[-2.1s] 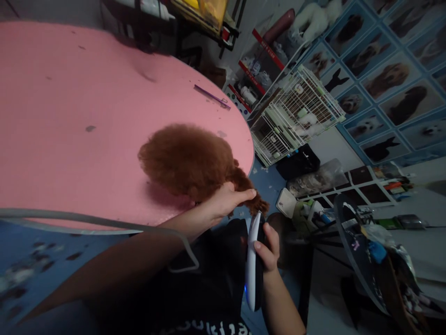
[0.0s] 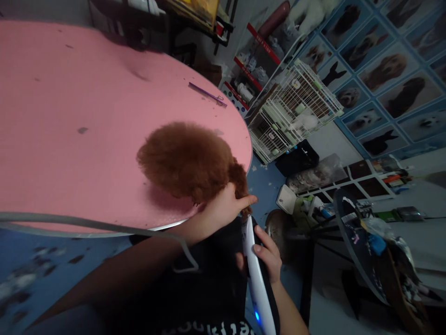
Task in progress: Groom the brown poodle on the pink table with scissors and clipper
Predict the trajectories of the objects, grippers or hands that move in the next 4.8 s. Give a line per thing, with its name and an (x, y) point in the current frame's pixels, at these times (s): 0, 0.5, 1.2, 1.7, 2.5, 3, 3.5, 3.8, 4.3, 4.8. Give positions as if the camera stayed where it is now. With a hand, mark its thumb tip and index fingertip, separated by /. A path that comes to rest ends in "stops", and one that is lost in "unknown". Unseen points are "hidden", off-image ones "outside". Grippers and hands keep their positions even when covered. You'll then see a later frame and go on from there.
white and black electric clipper: (258, 277) (259, 270) (253, 273) (254, 267) (284, 247) (277, 241) (279, 234) stops
brown poodle: (190, 162) (190, 162) (191, 162) (188, 163) (183, 163) (183, 163) (180, 163) (181, 163) (176, 162) (174, 160)
right hand: (241, 256)/(252, 251) (237, 256)/(258, 241) (247, 254)/(246, 251) (250, 244)/(244, 245) (270, 243)/(276, 230) (263, 239)/(270, 223) (273, 232)/(271, 221) (269, 233)/(270, 221) (273, 231)/(270, 221) (273, 232)/(270, 220)

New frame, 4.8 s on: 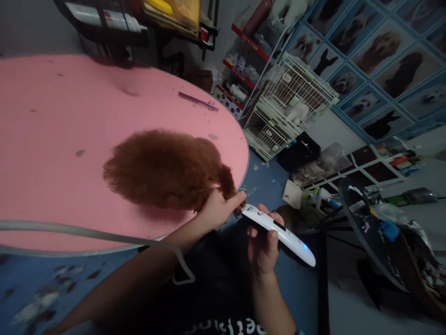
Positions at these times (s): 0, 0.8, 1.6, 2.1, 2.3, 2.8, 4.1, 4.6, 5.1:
white and black electric clipper: (278, 232) (279, 221) (267, 220) (234, 224) (235, 230) (256, 231) (252, 233) (251, 226) (249, 220)
brown poodle: (167, 170) (174, 172) (176, 179) (184, 176) (181, 179) (178, 177) (170, 166) (165, 175) (161, 178)
left hand: (246, 194)/(241, 206) (243, 194)/(234, 203) (237, 189)/(233, 197) (209, 172)/(222, 182) (209, 169)/(212, 190) (211, 172)/(217, 190) (212, 168)/(219, 181) (205, 169)/(214, 183) (206, 173)/(209, 189)
right hand: (273, 230)/(270, 218) (274, 221)/(271, 212) (273, 215)/(257, 210) (213, 229)/(218, 219) (221, 232)/(223, 223) (253, 235)/(246, 221) (252, 239)/(245, 220) (246, 225)/(244, 219) (244, 215)/(240, 212)

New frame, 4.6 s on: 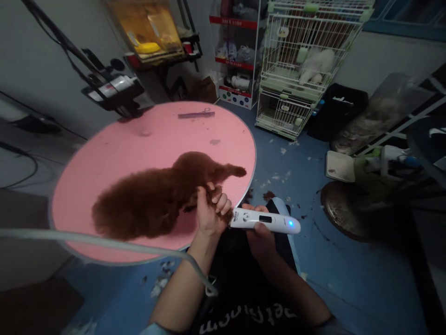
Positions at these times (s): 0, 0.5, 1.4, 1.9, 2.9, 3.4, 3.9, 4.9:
white and black electric clipper: (265, 221) (263, 215) (263, 213) (259, 209) (267, 221) (260, 224) (258, 233) (252, 215)
brown poodle: (160, 197) (159, 201) (159, 199) (159, 197) (152, 193) (145, 191) (144, 191) (149, 191)
left hand: (198, 179)/(211, 189) (201, 183)/(209, 196) (205, 187)/(214, 199) (206, 188)/(213, 200) (194, 181)/(203, 195) (193, 182)/(202, 197) (194, 185)/(204, 199) (191, 185)/(199, 198)
right hand: (257, 222)/(258, 214) (255, 211)/(254, 207) (248, 213)/(252, 206) (245, 210)/(250, 204) (257, 221)/(258, 212) (247, 222)/(252, 213) (242, 243)/(248, 218) (247, 220)/(247, 207)

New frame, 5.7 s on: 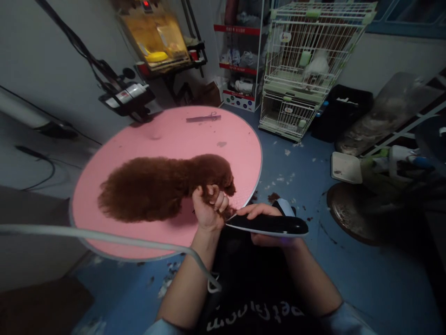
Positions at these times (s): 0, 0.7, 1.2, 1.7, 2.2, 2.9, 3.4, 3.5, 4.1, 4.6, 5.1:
white and black electric clipper: (267, 225) (268, 210) (260, 204) (255, 196) (250, 189) (250, 201) (242, 211) (241, 213) (274, 197) (265, 202) (264, 206)
brown poodle: (164, 188) (169, 183) (173, 187) (172, 188) (171, 190) (173, 188) (181, 188) stops
left hand: (203, 181)/(210, 196) (204, 183)/(210, 198) (203, 185)/(209, 199) (206, 183)/(213, 198) (208, 183)/(214, 197) (205, 180)/(212, 194) (227, 187)/(227, 195) (231, 193)/(230, 199) (229, 193)/(227, 204) stops
right hand: (255, 242)/(251, 220) (254, 223)/(253, 207) (247, 217)/(245, 202) unknown

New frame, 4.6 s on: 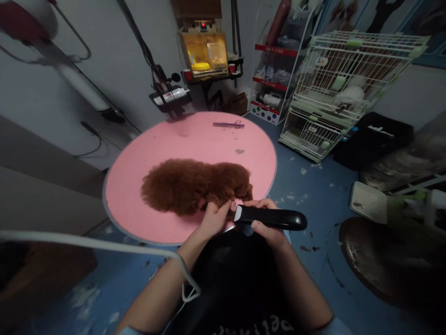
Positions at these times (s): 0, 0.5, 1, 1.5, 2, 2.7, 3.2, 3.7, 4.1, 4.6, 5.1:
white and black electric clipper: (270, 218) (269, 222) (268, 219) (270, 216) (278, 215) (270, 213) (268, 225) (296, 252) (288, 255) (289, 248) (284, 245)
brown poodle: (195, 185) (196, 185) (199, 184) (200, 184) (197, 183) (197, 182) (201, 191) (200, 186) (201, 186) stops
left hand: (237, 200)/(233, 211) (235, 202)/(233, 210) (233, 202)/(232, 211) (235, 201)/(233, 208) (236, 201)/(231, 206) (237, 203)/(236, 211) (240, 217)/(245, 218) (252, 213)/(252, 216) (253, 207)/(249, 218) (250, 207)/(251, 214) (249, 207)/(250, 213)
right hand: (255, 222)/(259, 209) (248, 219)/(258, 210) (249, 222)/(254, 210) (253, 221)/(257, 208) (262, 218)/(267, 207) (254, 218)/(259, 208) (265, 229)/(262, 220) (278, 257)/(284, 237) (265, 255)/(281, 235) (265, 242)/(278, 226) (261, 239)/(276, 223)

